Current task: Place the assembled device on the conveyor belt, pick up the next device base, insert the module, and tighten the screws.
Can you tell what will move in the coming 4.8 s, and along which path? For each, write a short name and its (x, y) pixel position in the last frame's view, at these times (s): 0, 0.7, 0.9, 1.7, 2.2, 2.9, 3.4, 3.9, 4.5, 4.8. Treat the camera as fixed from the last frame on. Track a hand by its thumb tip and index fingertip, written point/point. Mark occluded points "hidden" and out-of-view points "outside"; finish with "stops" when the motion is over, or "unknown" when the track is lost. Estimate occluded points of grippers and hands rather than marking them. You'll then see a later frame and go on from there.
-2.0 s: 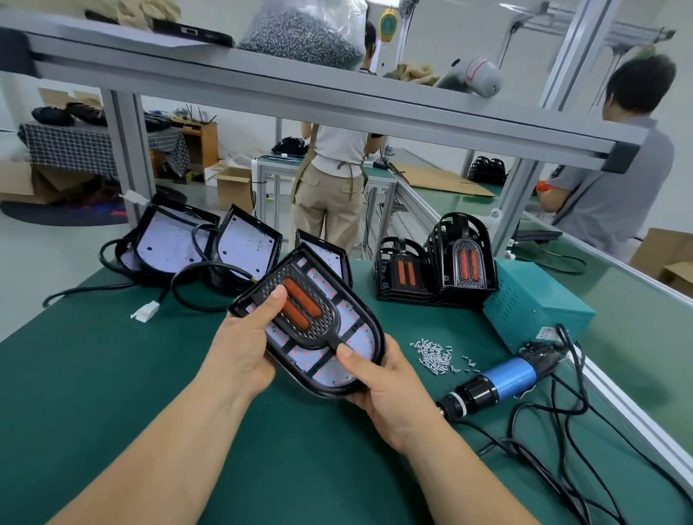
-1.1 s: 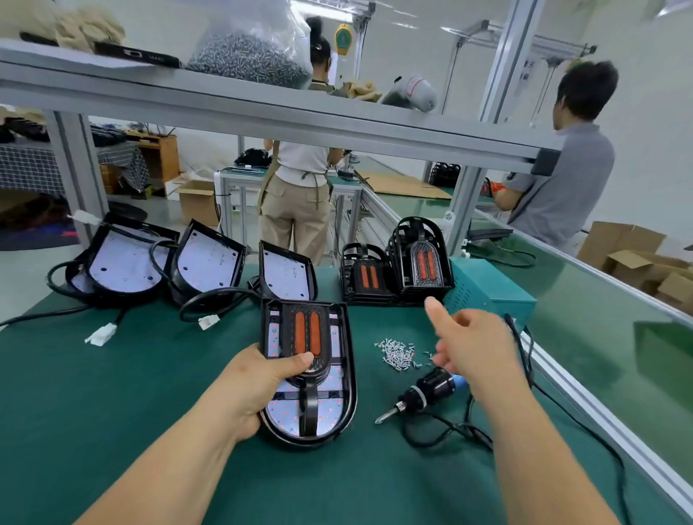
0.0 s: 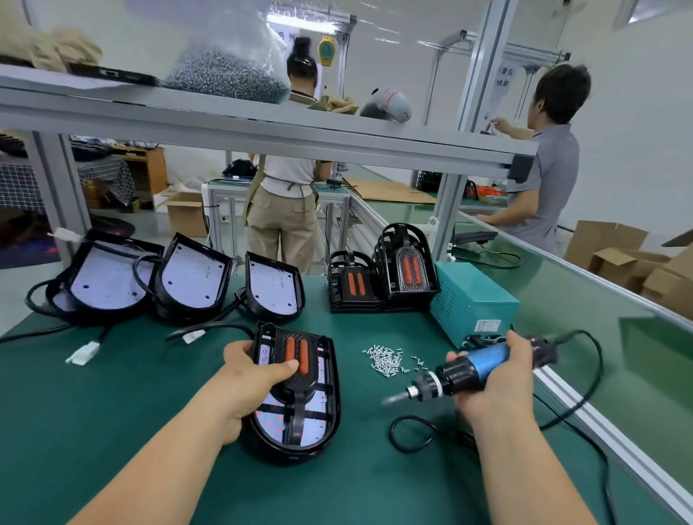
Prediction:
blue and black electric screwdriver: (487, 362) (488, 362) (488, 363) (492, 365) (489, 364) (485, 362) (489, 357) (487, 362) (488, 359) (461, 336)
small silver screw: hidden hidden hidden hidden (377, 355) (381, 361) (387, 363) (375, 362) (371, 366) (350, 356)
left hand: (298, 365)/(258, 352) (369, 356)/(380, 348) (369, 365)/(369, 361) (359, 356)/(364, 360) (372, 356)/(381, 344) (378, 361)/(384, 340) (385, 361)/(379, 346) (369, 354)/(370, 370) (299, 329)/(253, 313) (303, 384)/(300, 380)
right hand: (495, 327)/(479, 344) (497, 333)/(482, 337) (495, 335)/(483, 340) (495, 336)/(484, 343) (496, 335)/(481, 340) (491, 332)/(481, 340) (499, 327)/(491, 334) (498, 332)/(487, 340) (500, 329)/(490, 337) (470, 304)/(469, 317)

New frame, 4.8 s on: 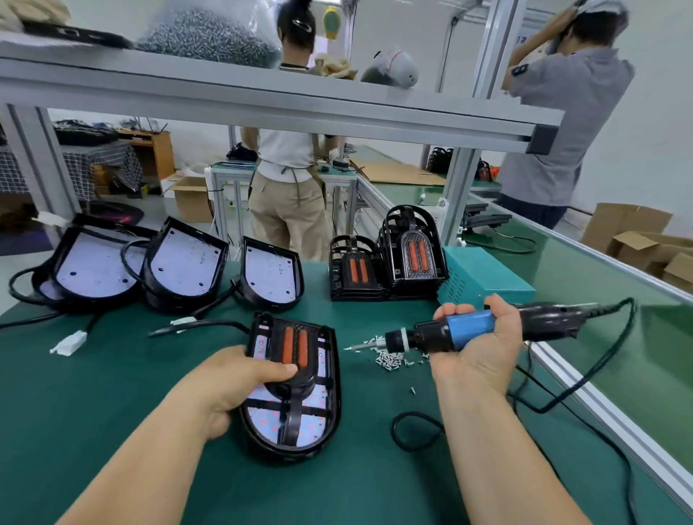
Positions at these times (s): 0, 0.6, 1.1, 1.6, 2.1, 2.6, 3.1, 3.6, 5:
black tail light assembly with orange strips: (292, 383) (306, 361) (305, 359) (305, 359) (289, 393) (292, 396) (292, 396) (292, 396) (310, 367)
blue and black electric screwdriver: (470, 329) (458, 291) (437, 283) (440, 284) (438, 299) (442, 305) (440, 304) (421, 297) (449, 287)
small silver screw: (349, 349) (353, 315) (349, 313) (345, 317) (331, 340) (321, 341) (321, 342) (327, 340) (348, 323)
left hand: (297, 379)/(294, 373) (308, 366)/(296, 329) (311, 361)/(300, 330) (307, 363)/(298, 331) (291, 390)/(285, 387) (325, 348)/(330, 319) (328, 335)/(321, 341) (280, 342)/(233, 348) (318, 358)/(293, 324)
right hand: (481, 294)/(479, 307) (472, 257)/(484, 257) (446, 249)/(461, 247) (450, 251)/(463, 250) (445, 262)/(448, 266) (452, 271)/(447, 283) (450, 269)/(446, 277) (429, 262)/(436, 263) (457, 248)/(466, 250)

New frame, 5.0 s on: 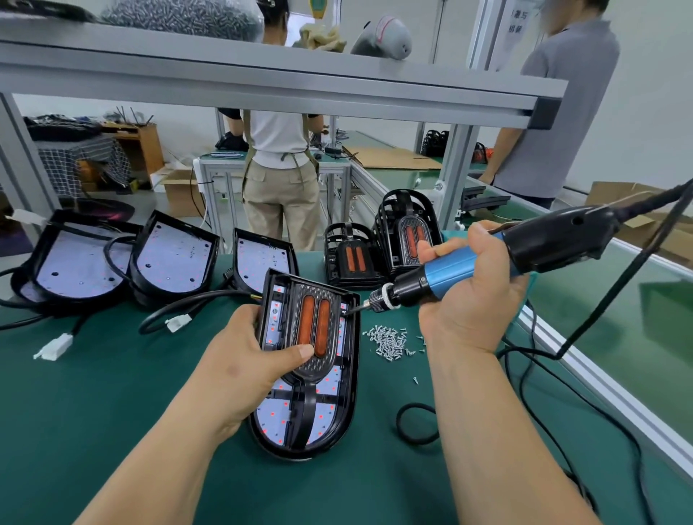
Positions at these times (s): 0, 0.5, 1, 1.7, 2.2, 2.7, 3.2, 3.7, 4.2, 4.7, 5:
black tail light assembly with orange strips: (306, 364) (309, 362) (307, 362) (293, 372) stops
blue and black electric screwdriver: (452, 273) (449, 273) (446, 274) (397, 290) (394, 294) (394, 294) (396, 294) (377, 290) (488, 338) (501, 341) (496, 340)
small silver screw: (345, 315) (345, 314) (345, 313) (317, 330) (317, 330) (317, 330) (318, 331) hidden hidden hidden hidden
left hand: (315, 353)/(288, 318) (316, 354)/(290, 317) (315, 352)/(291, 319) (297, 356)/(285, 351) (294, 360)/(295, 355) (294, 359)/(292, 353) (292, 359)/(293, 355) (296, 358)/(293, 355) (289, 330)/(242, 338) (421, 362)/(406, 362) (409, 373)/(406, 369)

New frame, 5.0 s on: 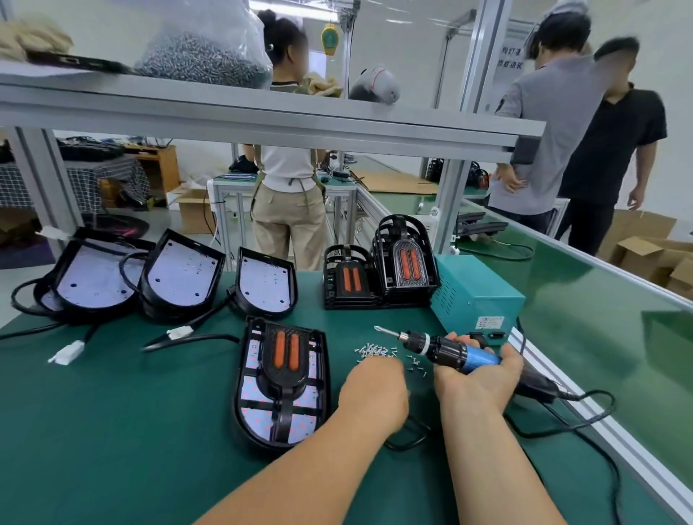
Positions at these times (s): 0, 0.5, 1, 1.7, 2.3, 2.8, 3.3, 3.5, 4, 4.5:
black tail light assembly with orange strips: (283, 383) (283, 383) (283, 383) (283, 383) (283, 383) (283, 383) (296, 378) (296, 353) (303, 355) (302, 355)
blue and black electric screwdriver: (481, 362) (480, 361) (476, 359) (473, 357) (475, 351) (469, 352) (455, 348) (436, 342) (393, 339) (393, 337)
small silver screw: hidden hidden (372, 331) (363, 336) (364, 342) (356, 343) (336, 351) (311, 361) (273, 388) (273, 385)
left hand: (397, 391)/(395, 387) (379, 381)/(381, 385) (368, 337)/(374, 335) (357, 334)/(360, 319) (361, 336)/(361, 326) (253, 342)/(222, 333) (286, 427)/(292, 367) (276, 403)/(287, 342) (273, 417)/(294, 337) (275, 415)/(295, 339)
right hand: (497, 334)/(480, 342) (496, 334)/(481, 344) (494, 333)/(479, 343) (490, 328)/(477, 341) (490, 320)/(481, 334) (485, 322)/(473, 335) (468, 314)/(458, 326) (447, 306)/(437, 318) (401, 302)/(400, 301) (405, 302)/(405, 296)

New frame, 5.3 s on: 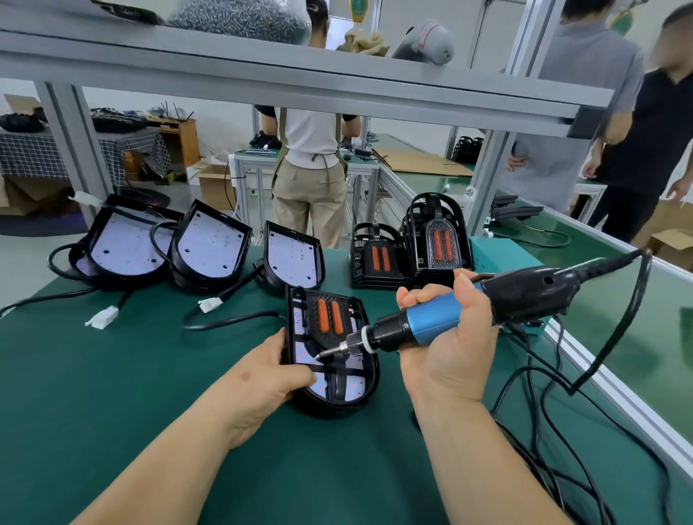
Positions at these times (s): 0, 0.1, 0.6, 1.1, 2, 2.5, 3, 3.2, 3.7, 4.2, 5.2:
black tail light assembly with orange strips: (332, 350) (334, 350) (334, 348) (334, 348) (334, 348) (334, 348) (334, 348) (334, 348) (333, 350) (341, 336) (344, 333)
blue and black electric screwdriver: (435, 318) (429, 319) (418, 321) (406, 320) hidden hidden (449, 311) (446, 312) (428, 318) (435, 316) (430, 317)
left hand: (314, 385)/(336, 341) (318, 384)/(331, 339) (294, 325)/(305, 329) (287, 328)/(300, 328) (333, 350)/(323, 354) (329, 342)/(324, 351) (330, 342)/(326, 352) (331, 343)/(333, 332) (342, 389)/(321, 360) (341, 394)/(319, 341) (336, 396)/(328, 330)
right hand: (448, 280)/(451, 276) (440, 283)/(445, 278) (429, 285)/(437, 275) (415, 284)/(423, 273) unknown

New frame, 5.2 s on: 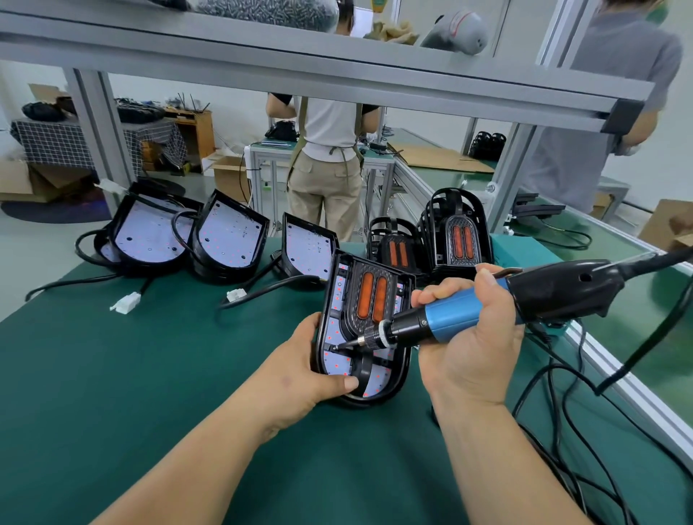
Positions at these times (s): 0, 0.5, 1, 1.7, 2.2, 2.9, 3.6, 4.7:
black tail light assembly with orange strips: (364, 327) (365, 327) (364, 329) (365, 347) (365, 348) (365, 348) (366, 349) (358, 364)
blue and black electric screwdriver: (455, 314) (458, 312) (465, 311) (459, 314) (447, 309) (429, 301) (421, 296) (529, 309)
left hand: (355, 389)/(347, 323) (353, 387)/(360, 325) (357, 385)/(363, 326) (360, 392)/(362, 355) (366, 393)/(364, 352) (363, 390)/(364, 354) (360, 388)/(360, 356) (402, 324)/(405, 310)
right hand: (471, 276)/(472, 271) (470, 274)/(473, 279) (480, 268)/(476, 268) (473, 272)/(470, 271) (460, 266)/(461, 270) (438, 253)/(444, 263) (425, 246)/(433, 266) (555, 268)/(569, 279)

